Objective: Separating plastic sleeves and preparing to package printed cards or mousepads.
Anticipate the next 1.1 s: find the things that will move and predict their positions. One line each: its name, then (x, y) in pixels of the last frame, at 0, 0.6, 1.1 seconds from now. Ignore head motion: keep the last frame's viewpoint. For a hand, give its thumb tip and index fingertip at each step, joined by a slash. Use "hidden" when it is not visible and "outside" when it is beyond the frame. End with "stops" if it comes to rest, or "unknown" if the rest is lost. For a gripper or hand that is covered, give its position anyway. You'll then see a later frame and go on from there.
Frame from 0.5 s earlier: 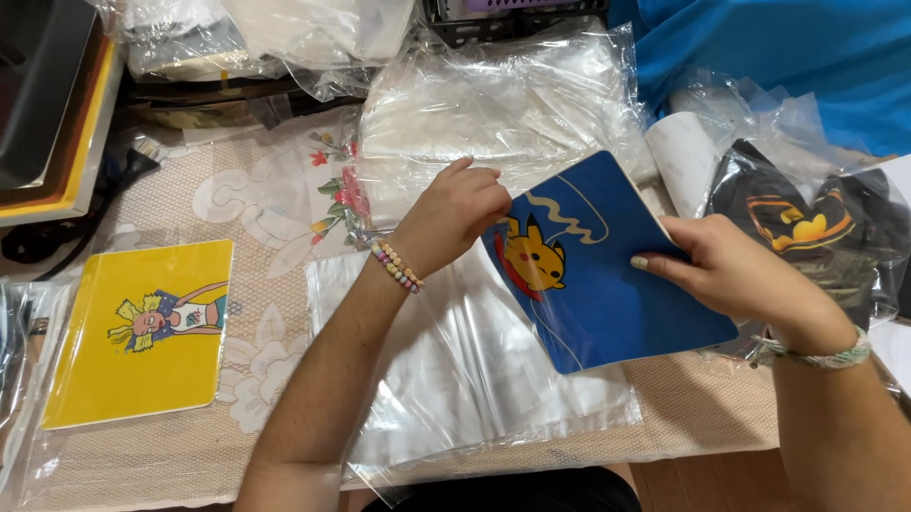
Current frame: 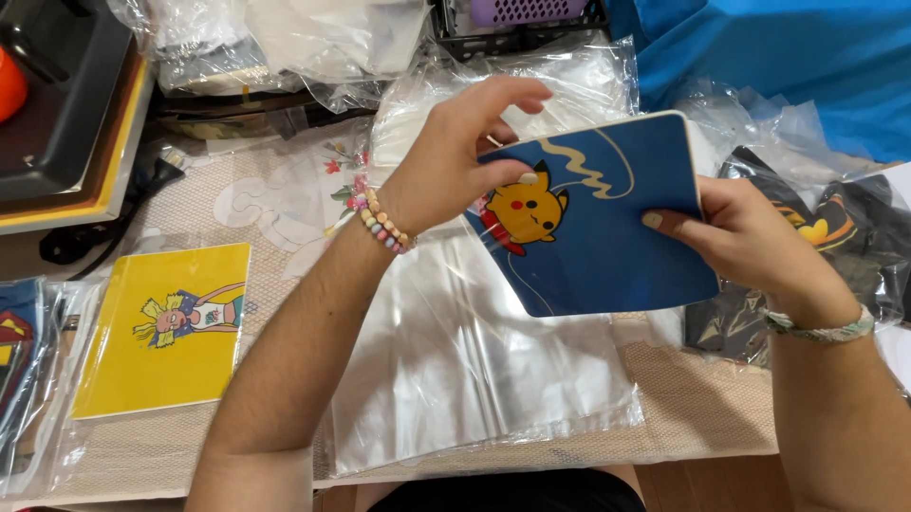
blue Pikachu mousepad in clear sleeve: (598, 218) (549, 218) (526, 214)
left hand: (530, 167)/(549, 94) (470, 188)/(476, 173) (494, 155)/(498, 146)
right hand: (652, 220)/(630, 209) (592, 234)/(587, 224) (569, 226)/(560, 217)

